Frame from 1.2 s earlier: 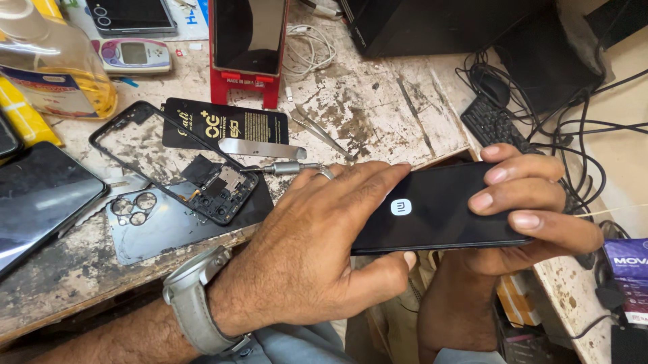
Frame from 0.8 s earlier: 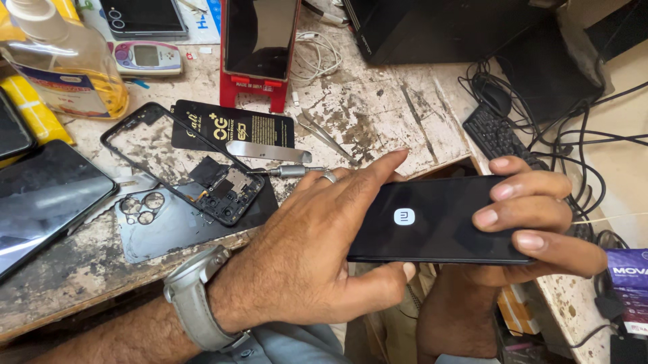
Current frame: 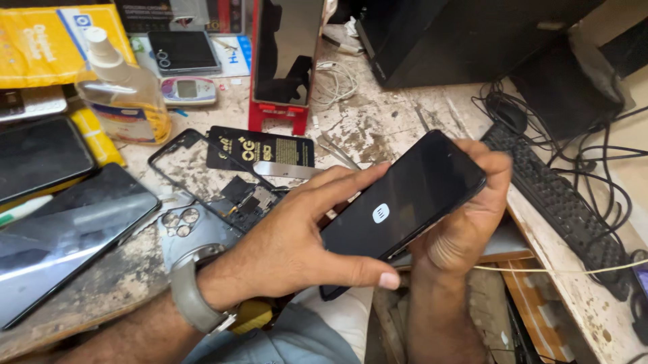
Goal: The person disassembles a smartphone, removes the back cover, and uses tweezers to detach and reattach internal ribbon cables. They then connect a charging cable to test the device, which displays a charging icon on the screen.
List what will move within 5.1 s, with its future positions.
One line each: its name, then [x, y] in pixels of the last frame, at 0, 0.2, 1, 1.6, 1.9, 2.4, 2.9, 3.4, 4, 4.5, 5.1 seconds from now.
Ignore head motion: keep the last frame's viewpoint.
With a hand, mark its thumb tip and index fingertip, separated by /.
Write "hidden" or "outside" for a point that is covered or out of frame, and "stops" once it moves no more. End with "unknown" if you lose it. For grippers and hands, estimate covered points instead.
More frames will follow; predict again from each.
black smartphone with Mi logo: [393, 205] [387, 177] [338, 146] [285, 129] [263, 120] [264, 118] [275, 138] [273, 137] [271, 141] [270, 141] [269, 133]
white charging cable: [526, 270] [492, 266] [476, 264] [454, 233] [445, 235] [448, 208] [448, 242] [429, 243] [431, 247] [426, 248] [427, 255]
left hand: [391, 290]/[387, 168] [389, 255]/[367, 138] [318, 91]/[317, 82] [252, 75]/[253, 71] [202, 62]/[209, 60] [202, 68]/[207, 68] [222, 83]/[226, 84] [225, 81]/[226, 81] [222, 86]/[226, 88] [223, 85]/[225, 87] [216, 77]/[220, 81]
right hand: [451, 197]/[465, 169] [447, 151]/[435, 153] [356, 109]/[352, 99] [355, 243]/[358, 217] [311, 226]/[314, 217] [369, 159]/[338, 165] [363, 173]/[343, 175] [353, 186]/[337, 177] [345, 188]/[336, 184] [346, 186]/[339, 185] [336, 190]/[331, 190]

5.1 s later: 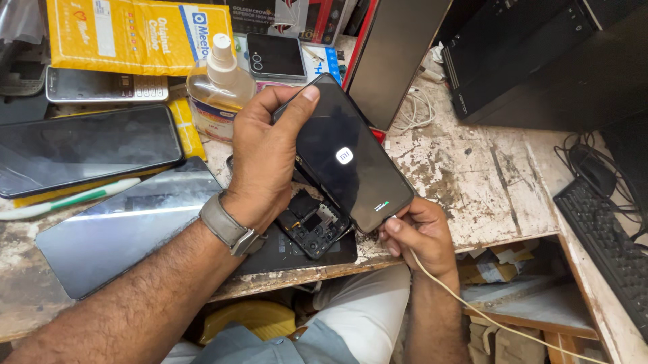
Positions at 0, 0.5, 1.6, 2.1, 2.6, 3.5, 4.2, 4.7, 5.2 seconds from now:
white charging cable: [486, 317] [490, 317] [487, 316] [487, 312] [477, 309] [479, 310] [478, 310] [474, 309] [464, 304]
left hand: [310, 94]/[312, 97] [308, 97]/[310, 100] [312, 96]/[313, 93] [319, 97]/[320, 96] [320, 103]/[322, 103] [320, 105]/[322, 106] [316, 108]/[318, 107] [317, 106]/[319, 107] [313, 107]/[313, 106]
right hand: [394, 222]/[389, 220] [401, 228]/[399, 232] [377, 227]/[374, 217] [386, 220]/[380, 209] [393, 211]/[380, 205] [396, 213]/[383, 205] [393, 216]/[380, 214] [393, 213]/[381, 208] [385, 216]/[374, 211]

